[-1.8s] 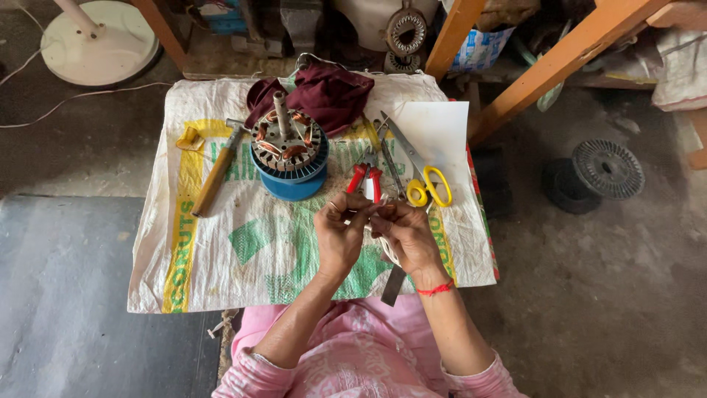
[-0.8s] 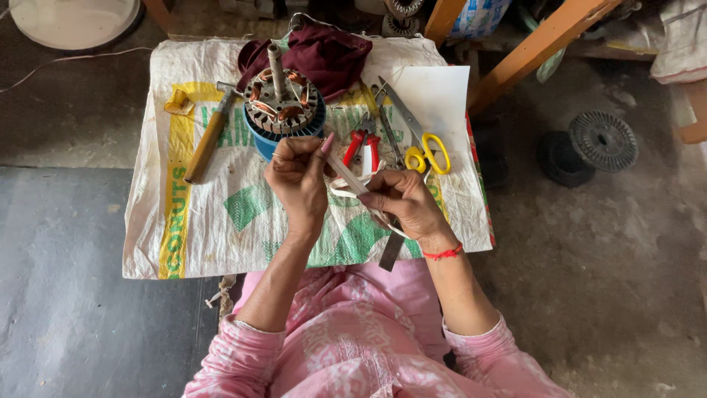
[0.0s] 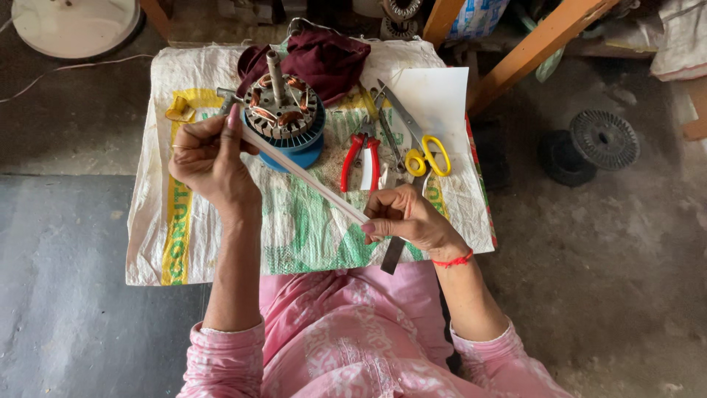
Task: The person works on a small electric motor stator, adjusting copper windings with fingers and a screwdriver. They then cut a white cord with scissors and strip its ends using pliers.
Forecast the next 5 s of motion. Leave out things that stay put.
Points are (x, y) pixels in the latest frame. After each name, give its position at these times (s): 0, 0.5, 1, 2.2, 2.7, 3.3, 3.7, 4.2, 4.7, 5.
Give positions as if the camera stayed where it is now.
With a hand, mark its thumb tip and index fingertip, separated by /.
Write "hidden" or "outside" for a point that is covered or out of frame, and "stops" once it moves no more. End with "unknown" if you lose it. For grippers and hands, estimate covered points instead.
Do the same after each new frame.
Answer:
white flat cord: (315, 186) (296, 176) (307, 159) (278, 162) (353, 204) (365, 199) (369, 186) (348, 189) (321, 151) (316, 135)
left hand: (230, 115)/(227, 123) (157, 105)/(155, 127) (154, 110)/(156, 128) (79, 133)/(82, 144) (264, 175)/(259, 175) (370, 174)/(367, 172) (373, 173)/(368, 168) (364, 174)/(354, 168) (284, 137)/(272, 137) (275, 131)/(268, 131)
right hand: (366, 231)/(371, 228) (380, 217)/(383, 213) (404, 181)/(400, 170) (417, 179)/(417, 180) (405, 174)/(411, 172) (391, 187)/(395, 177) (390, 184)/(390, 177) (381, 189)/(380, 182) (404, 169)/(406, 163) (462, 118)/(480, 121)

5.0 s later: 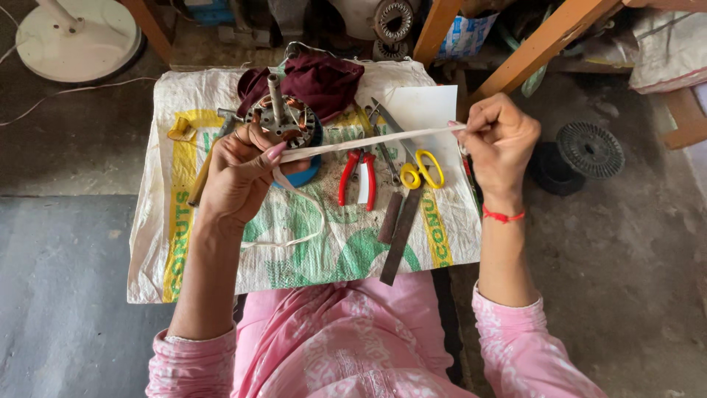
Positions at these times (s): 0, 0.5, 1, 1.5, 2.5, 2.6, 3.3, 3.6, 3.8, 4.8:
white flat cord: (315, 151) (311, 164) (317, 188) (329, 179) (325, 169) (325, 169) (310, 168) (304, 171) (296, 174) (326, 199)
left hand: (275, 149)/(268, 149) (297, 155)/(285, 154) (336, 168)/(324, 163) (328, 174)/(319, 167) (314, 156)/(300, 150) (313, 156)/(300, 150) (285, 150)/(273, 150) (271, 149)/(261, 149) (260, 149)/(249, 148) (308, 215)/(310, 217)
right hand: (455, 133)/(471, 135) (389, 142)/(373, 131) (343, 178)/(344, 177) (346, 191)/(348, 179) (352, 203)/(361, 190) (352, 199)/(358, 185) (357, 192)/(360, 190) (361, 200)/(362, 197) (361, 214)/(362, 207) (341, 194)/(345, 191)

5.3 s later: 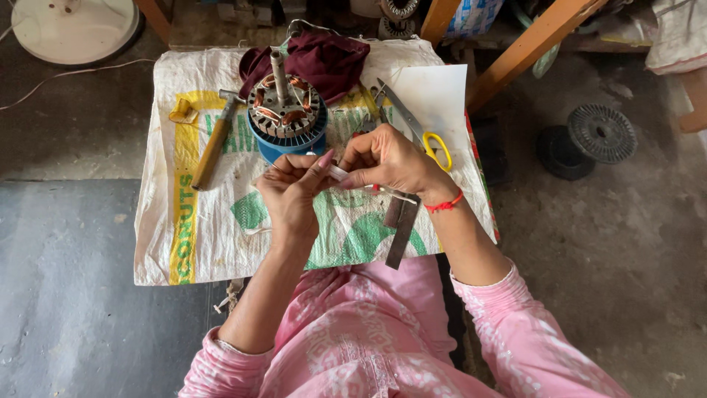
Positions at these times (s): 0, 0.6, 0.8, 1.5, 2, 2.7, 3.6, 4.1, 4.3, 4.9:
white flat cord: (336, 172) (313, 143) (294, 133) (259, 128) (259, 131) (270, 148) (339, 211) (361, 218) stops
yellow-handled scissors: (415, 128) (415, 128) (415, 128) (415, 128) (415, 128) (415, 128) (415, 128) (415, 128) (415, 128) (418, 114)
left hand: (323, 157)/(318, 162) (279, 103)/(272, 111) (241, 84)/(234, 94) (176, 72)/(171, 87) (170, 83)/(166, 92) (187, 123)/(187, 120) (316, 222)/(314, 224) (357, 207)/(354, 208) stops
right hand: (343, 188)/(348, 179) (359, 191)/(361, 182) (367, 191)/(370, 182) (375, 188)/(381, 179) (385, 186)/(392, 173) (408, 172)/(411, 166) (426, 113)/(427, 112) (426, 120)/(428, 117) (428, 123)/(427, 120) (421, 126)/(426, 117)

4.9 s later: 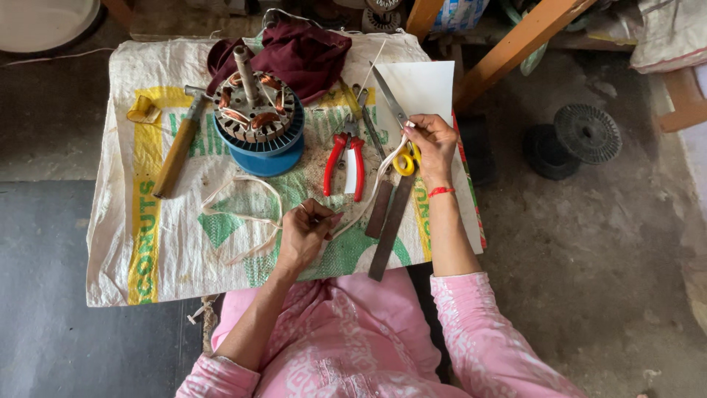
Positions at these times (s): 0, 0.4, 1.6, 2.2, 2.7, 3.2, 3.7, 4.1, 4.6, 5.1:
white flat cord: (340, 231) (340, 230) (334, 236) (340, 237) (347, 228) (352, 222) (344, 231) (341, 236) (344, 232) (344, 229)
white thread spool: hidden (346, 140) (383, 191) (379, 190) (359, 193) (349, 205) stops
yellow-handled scissors: (402, 122) (401, 122) (395, 139) stops
left hand: (336, 216)/(333, 219) (337, 217)/(332, 219) (334, 214)/(328, 215) (332, 211)/(332, 211) (337, 225)/(334, 227) (344, 226)/(344, 226) (337, 231)/(343, 225) (335, 231)/(339, 223) (329, 233)/(339, 222) (337, 236)/(342, 231)
right hand: (406, 128)/(410, 119) (404, 130)/(409, 118) (383, 204)/(392, 189) (395, 199)/(401, 199) (353, 192)/(354, 178) (351, 200)/(352, 192) (351, 218)/(346, 206) (343, 214)/(344, 207) (342, 200)/(356, 217) (357, 228)/(346, 221)

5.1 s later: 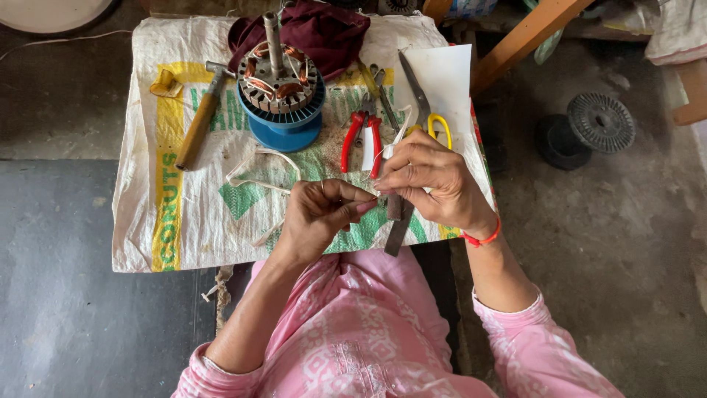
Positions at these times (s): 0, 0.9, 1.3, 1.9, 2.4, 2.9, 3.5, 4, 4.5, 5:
right hand: (387, 194)/(379, 185) (387, 198)/(391, 209) (395, 211)/(400, 192) (388, 206)/(397, 195) (386, 187)/(389, 203) (390, 205)/(382, 193) (391, 197)/(390, 209) (392, 202)/(390, 192) (388, 191)/(396, 204) (386, 201)/(376, 190)

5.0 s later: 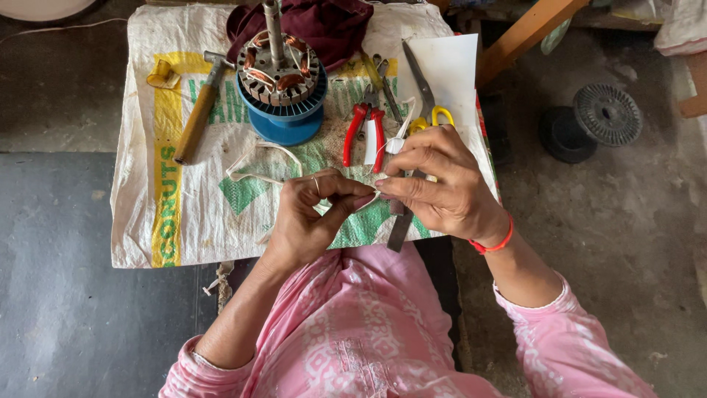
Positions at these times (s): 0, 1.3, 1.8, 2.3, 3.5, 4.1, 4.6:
white flat cord: (371, 200) (375, 198) (382, 193) (370, 203) (376, 201) (377, 198) (356, 212)
left hand: (359, 200)/(368, 193) (367, 189)/(372, 194) (374, 201)/(376, 199) (353, 199)/(349, 202) (363, 194)/(359, 194) (363, 193)/(361, 195) (355, 166)/(357, 165)
right hand: (389, 196)/(379, 184) (387, 182)/(383, 174) (390, 172)/(390, 169) (397, 130)/(402, 130) (392, 126)/(397, 130) (364, 179)/(368, 179) (412, 109)/(408, 114)

